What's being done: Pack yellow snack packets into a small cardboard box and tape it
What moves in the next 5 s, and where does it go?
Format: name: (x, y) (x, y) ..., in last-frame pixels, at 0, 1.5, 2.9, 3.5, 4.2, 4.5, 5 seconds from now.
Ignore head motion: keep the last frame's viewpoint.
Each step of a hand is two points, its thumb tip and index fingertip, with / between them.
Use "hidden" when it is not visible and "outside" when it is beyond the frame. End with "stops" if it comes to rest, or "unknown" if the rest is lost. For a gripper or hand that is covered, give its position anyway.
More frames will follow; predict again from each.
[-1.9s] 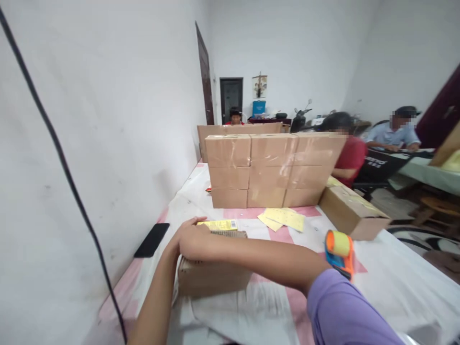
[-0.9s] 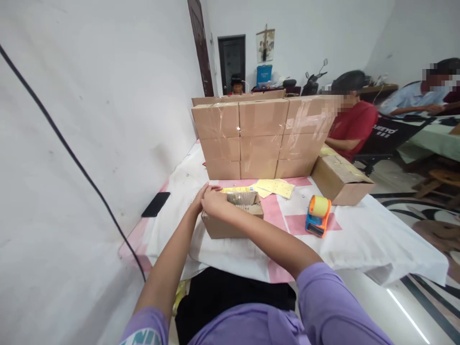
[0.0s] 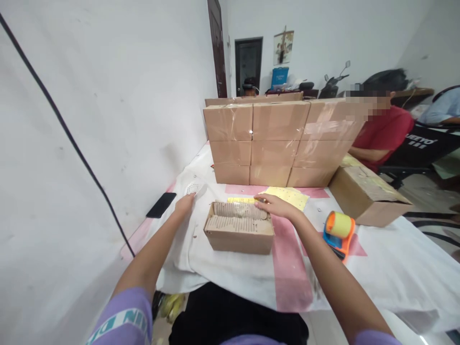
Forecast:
small cardboard box with torn flaps: (240, 228) (240, 228) (239, 228) (236, 239) (239, 230) (239, 234) (242, 228)
yellow snack packet: (244, 200) (245, 204) (268, 182) (240, 216) (239, 225) (240, 226) (248, 220)
white slotted spoon: (192, 193) (182, 176) stops
left hand: (197, 203)/(195, 197) (197, 175)/(201, 172) (233, 231)/(228, 214) (218, 239)/(222, 241) (212, 218)/(220, 214) (217, 220)/(235, 206) (231, 198)/(231, 203)
right hand: (254, 203)/(252, 199) (263, 210)/(256, 201) (287, 203)/(296, 187) (257, 223)/(256, 206) (256, 234)/(260, 226) (257, 236)/(264, 227) (266, 232)/(270, 223)

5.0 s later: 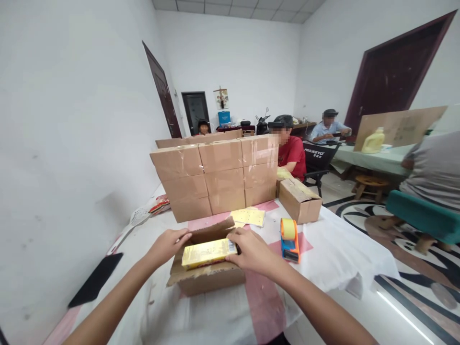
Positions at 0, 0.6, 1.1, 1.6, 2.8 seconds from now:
orange and blue tape dispenser: (290, 241) (290, 241) (290, 241) (290, 239) (277, 239)
left hand: (189, 235)/(191, 240) (190, 254)/(199, 249) (209, 266)/(216, 246) (208, 267)/(217, 253) (210, 267)/(216, 253)
right hand: (227, 258)/(229, 247) (247, 240)/(236, 233) (230, 248)/(232, 225) (286, 236)/(301, 223) (274, 236)/(275, 229)

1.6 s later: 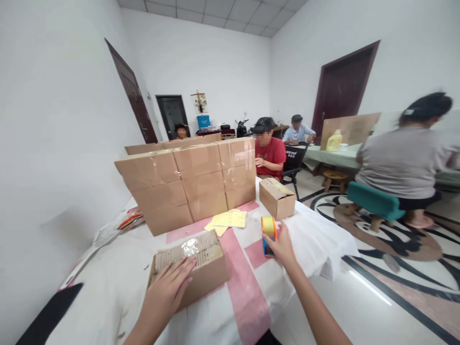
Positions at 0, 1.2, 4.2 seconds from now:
orange and blue tape dispenser: (270, 236) (260, 238) (301, 238)
right hand: (266, 233)/(278, 219) (255, 235)/(256, 228) (316, 226)/(304, 226)

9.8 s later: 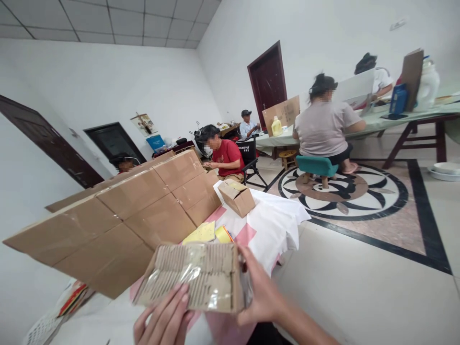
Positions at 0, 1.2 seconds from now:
small cardboard box with torn flaps: (193, 280) (236, 195)
right hand: (236, 322)/(238, 244) (238, 208)/(251, 196)

